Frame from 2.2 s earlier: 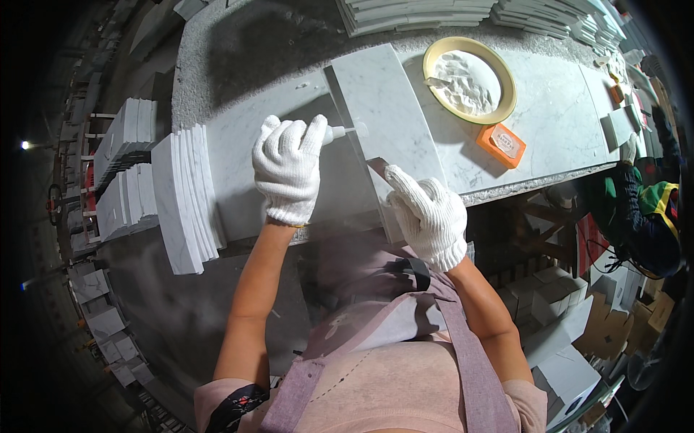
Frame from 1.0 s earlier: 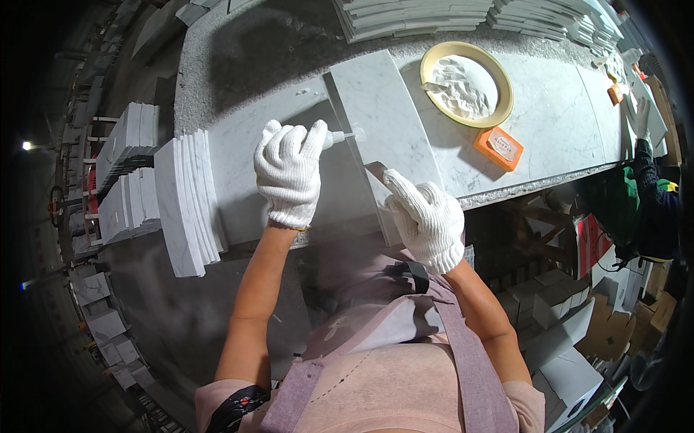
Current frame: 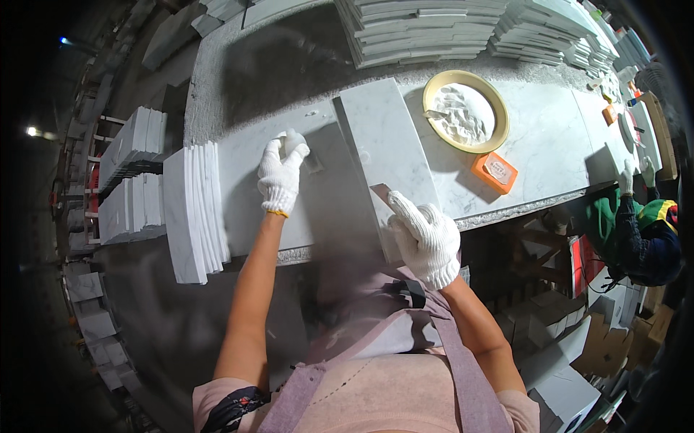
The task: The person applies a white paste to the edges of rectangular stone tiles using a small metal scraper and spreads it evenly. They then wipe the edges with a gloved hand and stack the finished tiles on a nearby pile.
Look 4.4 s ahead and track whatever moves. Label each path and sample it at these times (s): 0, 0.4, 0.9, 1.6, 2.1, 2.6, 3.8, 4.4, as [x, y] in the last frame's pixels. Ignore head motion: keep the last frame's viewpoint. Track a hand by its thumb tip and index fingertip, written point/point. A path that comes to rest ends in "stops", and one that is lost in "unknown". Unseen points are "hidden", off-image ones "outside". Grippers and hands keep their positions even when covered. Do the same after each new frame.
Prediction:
small white glue bottle: [294, 142] [284, 119] [290, 120] stops
metal scraper blade: [383, 194] [383, 194] [392, 191] [402, 174] [375, 194] [383, 196] [400, 201] [405, 202]
metal scraper blade: [435, 115] [435, 115] [435, 115] [435, 115] [435, 115] [434, 114] [449, 153] [410, 204]
left hand: [304, 147]/[286, 134] [296, 124]/[280, 118] [269, 161]/[250, 153] [392, 229]/[389, 205] [385, 223]/[382, 215] [385, 227]/[382, 213] [387, 222]/[384, 214] [395, 224]/[395, 222]
right hand: [401, 222]/[394, 193] [393, 216]/[391, 191] [395, 222]/[415, 183] [411, 205]/[416, 179] [400, 240]/[398, 201] [443, 134]/[450, 115] [474, 158]/[476, 147] [429, 227]/[422, 200]

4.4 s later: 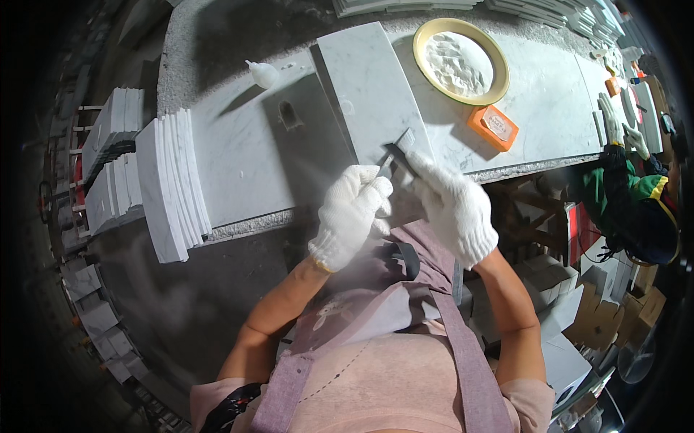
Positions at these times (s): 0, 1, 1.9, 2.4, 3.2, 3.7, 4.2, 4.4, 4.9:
metal scraper blade: [395, 156] [399, 150] [395, 150] [396, 156] [402, 151] [398, 156] [399, 155] [398, 148] [417, 96]
metal scraper blade: [401, 159] [391, 160] [408, 150] [414, 146] [428, 145] [425, 151] [417, 157] [411, 167] [453, 129]
left hand: [384, 181]/[385, 179] [385, 177]/[379, 174] [386, 182]/[379, 175] [387, 182]/[384, 177] [378, 180]/[379, 161] [375, 183]/[384, 164] [375, 181]/[382, 164] [361, 168]/[370, 151] [362, 123]/[360, 110]
right hand: [423, 184]/[414, 154] [410, 188]/[396, 157] [430, 181]/[412, 146] [432, 175]/[417, 142] [443, 174]/[433, 137] [439, 177]/[431, 144] [437, 184]/[424, 157] [435, 194]/[425, 164] [464, 159]/[480, 122]

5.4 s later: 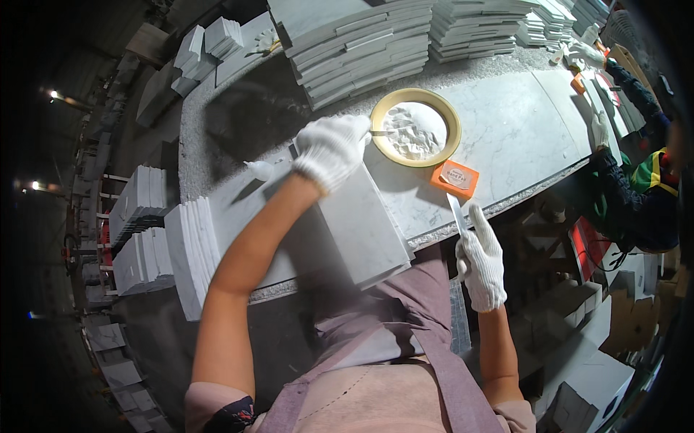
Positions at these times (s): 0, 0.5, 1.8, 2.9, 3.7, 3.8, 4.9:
metal scraper blade: [457, 214] [483, 244] [344, 167] [320, 182] [321, 202] [325, 204] [469, 247]
left hand: [364, 136]/[358, 134] [361, 120]/[343, 90] [357, 255]/[366, 224] [382, 274]/[389, 265] [384, 274]/[392, 264] [383, 274]/[391, 264] [333, 210]/[331, 188]
right hand: [462, 232]/[472, 207] [487, 259]/[495, 241] [362, 184]/[359, 172] [345, 193]/[333, 176] [355, 203]/[330, 190] [356, 198]/[330, 187] [449, 261]/[445, 256]

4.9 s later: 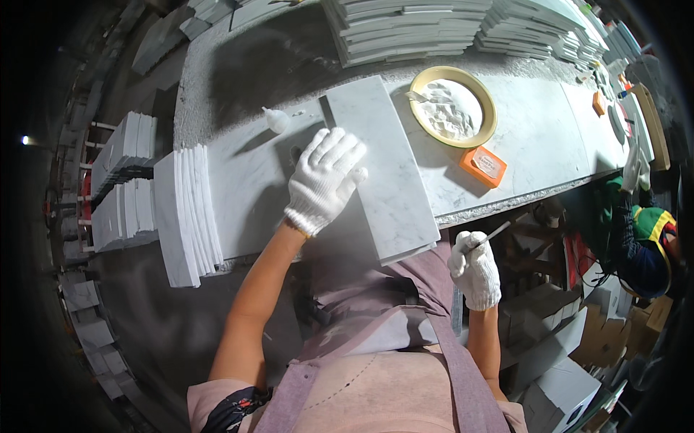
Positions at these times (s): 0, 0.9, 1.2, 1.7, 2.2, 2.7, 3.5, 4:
metal scraper blade: [491, 235] [487, 203] [481, 208] [481, 205] [483, 204] [490, 211] [489, 206] [408, 213]
small piece of sandpaper: [296, 155] [294, 156] [293, 156] [341, 130] [344, 154] [335, 168] [322, 190] hidden
left hand: [361, 175]/[363, 151] [306, 173]/[292, 155] [297, 167]/[294, 163] [339, 160]/[348, 150] [330, 177]/[341, 168] [327, 171]/[304, 171] [378, 267]/[379, 261] [373, 208]/[351, 205]
right hand: [472, 246]/[465, 241] [481, 233]/[474, 213] [479, 233]/[468, 215] [475, 225]/[465, 213] [478, 223]/[470, 210] [481, 230]/[475, 222] [480, 222]/[470, 218] [426, 222]/[425, 213]

